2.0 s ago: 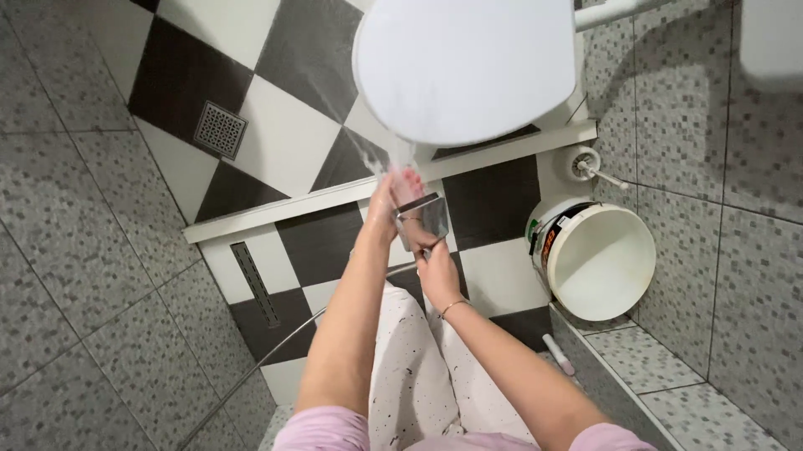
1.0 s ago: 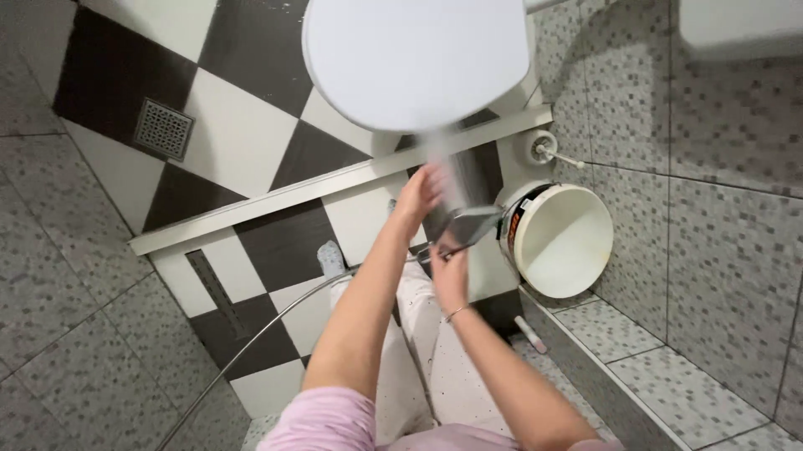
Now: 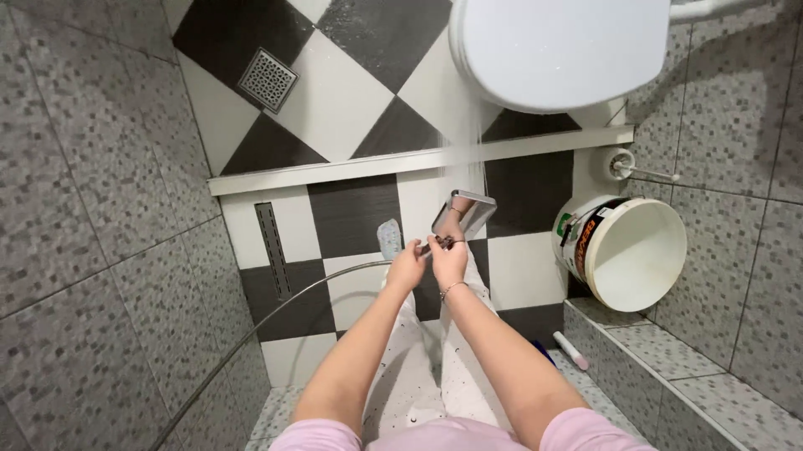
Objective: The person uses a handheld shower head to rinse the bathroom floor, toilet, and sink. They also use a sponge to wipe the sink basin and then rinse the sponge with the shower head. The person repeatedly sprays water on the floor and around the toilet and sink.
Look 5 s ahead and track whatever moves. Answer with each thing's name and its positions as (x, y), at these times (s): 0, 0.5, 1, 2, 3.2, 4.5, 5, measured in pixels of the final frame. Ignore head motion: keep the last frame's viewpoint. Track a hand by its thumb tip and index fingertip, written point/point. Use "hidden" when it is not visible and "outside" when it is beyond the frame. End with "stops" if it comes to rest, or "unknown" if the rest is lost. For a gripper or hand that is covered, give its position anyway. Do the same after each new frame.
chrome handheld shower head with hose: (459, 219) (523, 220) (605, 201) outside outside outside outside
left hand: (422, 257)/(421, 242) (430, 233)/(425, 215) (527, 234)/(517, 212) outside (746, 162)/(758, 138) outside outside
right hand: (428, 238)/(442, 237) (477, 217)/(489, 221) (545, 208)/(551, 214) outside outside outside outside

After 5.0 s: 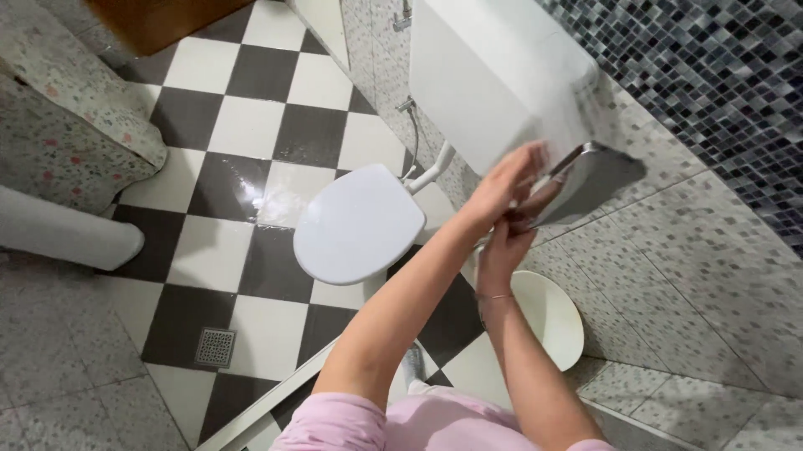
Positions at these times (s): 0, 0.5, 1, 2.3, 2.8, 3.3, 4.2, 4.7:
chrome handheld shower head with hose: (571, 185) (533, 205) (538, 202) (474, 263) (410, 277) (280, 367) outside outside
left hand: (526, 144)/(545, 145) (498, 134)/(505, 140) (482, 129)/(486, 129) (403, 310)/(395, 305) (347, 341)/(343, 340) (254, 389)/(260, 381) outside outside
right hand: (500, 225)/(515, 216) (479, 234)/(488, 241) (480, 226)/(491, 229) (438, 291)/(444, 295) (389, 323)/(393, 325) (303, 401)/(315, 374) outside outside

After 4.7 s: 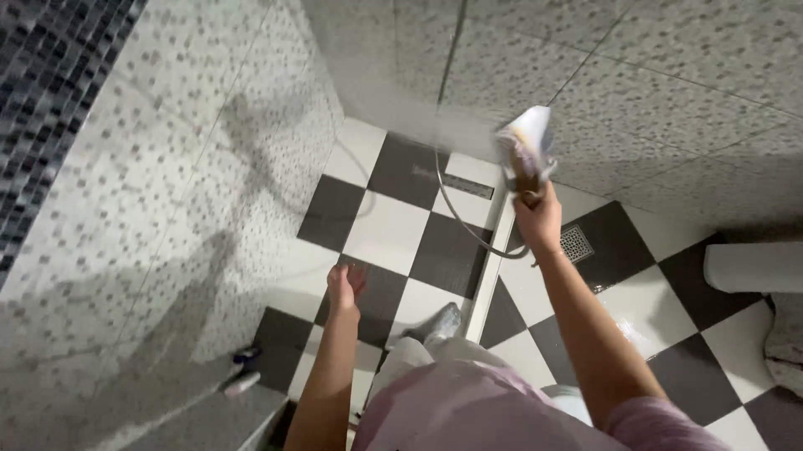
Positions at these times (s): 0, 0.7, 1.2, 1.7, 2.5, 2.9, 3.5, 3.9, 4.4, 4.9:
chrome handheld shower head with hose: (526, 153) (476, 244) (589, 270) (699, 381) outside outside outside outside outside outside
left hand: (345, 264)/(339, 266) (314, 319)/(305, 322) (425, 302)/(409, 288) (613, 356)/(621, 343) (703, 332)/(697, 334) (799, 397)/(801, 405) outside outside outside outside
right hand: (517, 201)/(530, 190) (475, 277)/(487, 274) (545, 294)/(545, 299) (656, 344)/(634, 360) outside outside outside outside outside outside

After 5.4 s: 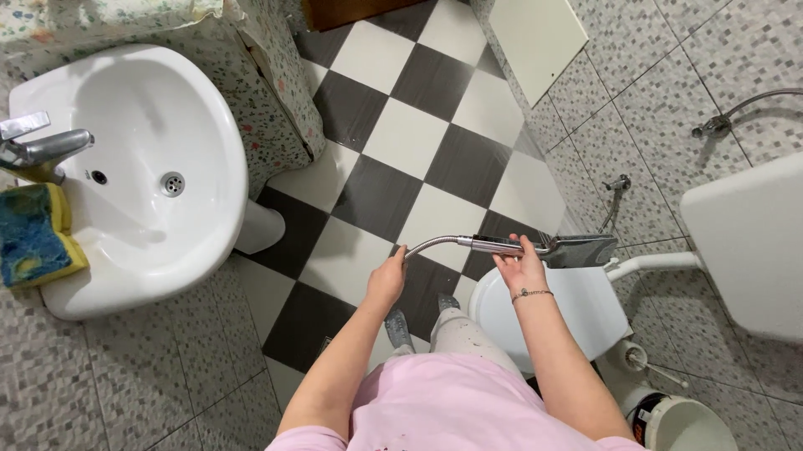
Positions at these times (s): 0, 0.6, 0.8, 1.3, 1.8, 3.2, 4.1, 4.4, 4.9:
chrome handheld shower head with hose: (565, 249) (560, 243) (565, 242) (580, 236) (589, 227) (510, 256) (495, 258) (509, 256) (569, 258)
left hand: (403, 264)/(404, 247) (399, 265)/(398, 250) (401, 256)/(400, 240) (413, 253)/(414, 234) (418, 259)/(419, 241) (469, 215)/(477, 215) (474, 198)/(480, 202) (467, 202)/(463, 207) (454, 271)/(444, 271)
right hand: (522, 235)/(518, 236) (513, 231)/(516, 235) (517, 226)/(521, 230) (538, 222)/(536, 224) (544, 219)/(543, 221) (458, 276)/(468, 276) (448, 274)/(457, 276) (463, 272)/(471, 272) (517, 251)/(532, 257)

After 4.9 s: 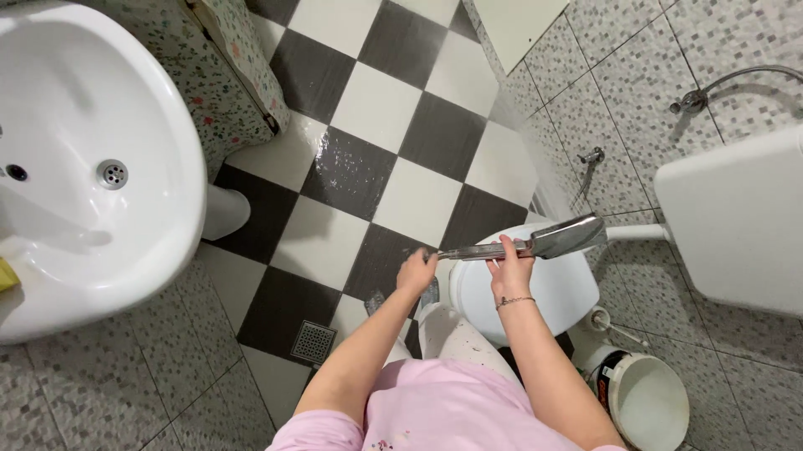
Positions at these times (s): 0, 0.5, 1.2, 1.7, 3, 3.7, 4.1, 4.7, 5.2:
chrome handheld shower head with hose: (552, 239) (560, 238) (578, 218) (566, 212) (492, 202) (460, 208) (438, 201) (417, 199) (419, 196)
left hand: (437, 255)/(426, 254) (438, 248)/(428, 247) (446, 230)/(436, 232) (437, 229)/(428, 230) (393, 266)/(385, 268) (383, 296)/(377, 298) (369, 297)/(364, 300) (360, 302)/(354, 303) (350, 294)/(346, 292)
right hand: (501, 234)/(516, 240) (513, 230)/(521, 236) (525, 210)/(531, 214) (517, 203)/(522, 208) (450, 212)/(456, 213) (425, 227)/(434, 230) (405, 225)/(412, 228) (387, 228)/(395, 229) (390, 227)/(396, 229)

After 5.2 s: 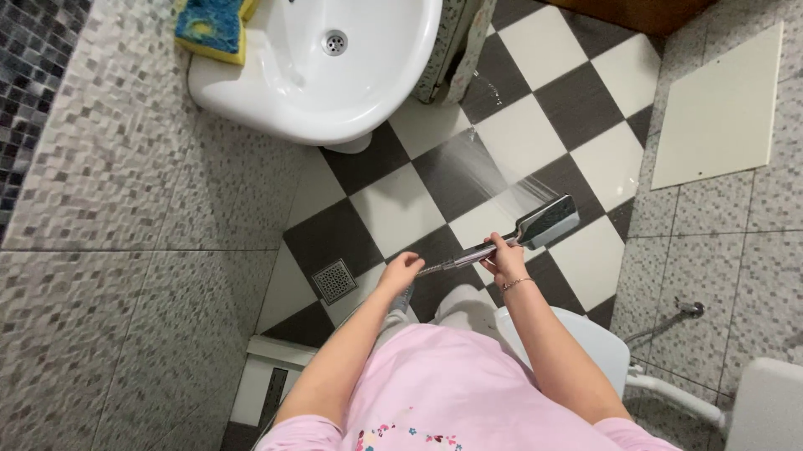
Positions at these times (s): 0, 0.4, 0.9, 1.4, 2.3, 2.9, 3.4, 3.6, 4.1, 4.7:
chrome handheld shower head with hose: (537, 225) (538, 241) (517, 207) (517, 190) (452, 221) (447, 227) (447, 222) (432, 224) (382, 286) (391, 206)
left hand: (425, 260)/(418, 257) (448, 244)/(448, 246) (449, 207)/(454, 209) (462, 178)/(471, 175) (407, 204)/(410, 201) (401, 258)/(403, 258) (399, 259)/(402, 258) (397, 263)/(399, 262) (346, 291)/(355, 283) (323, 235)/(320, 236)
right hand: (491, 233)/(491, 239) (493, 248)/(499, 257) (488, 234)/(494, 242) (493, 230)/(502, 232) (435, 274)/(433, 264) (424, 265)/(435, 256) (433, 267)/(442, 258) (423, 269)/(431, 266) (395, 334)/(402, 313) (387, 253)/(393, 250)

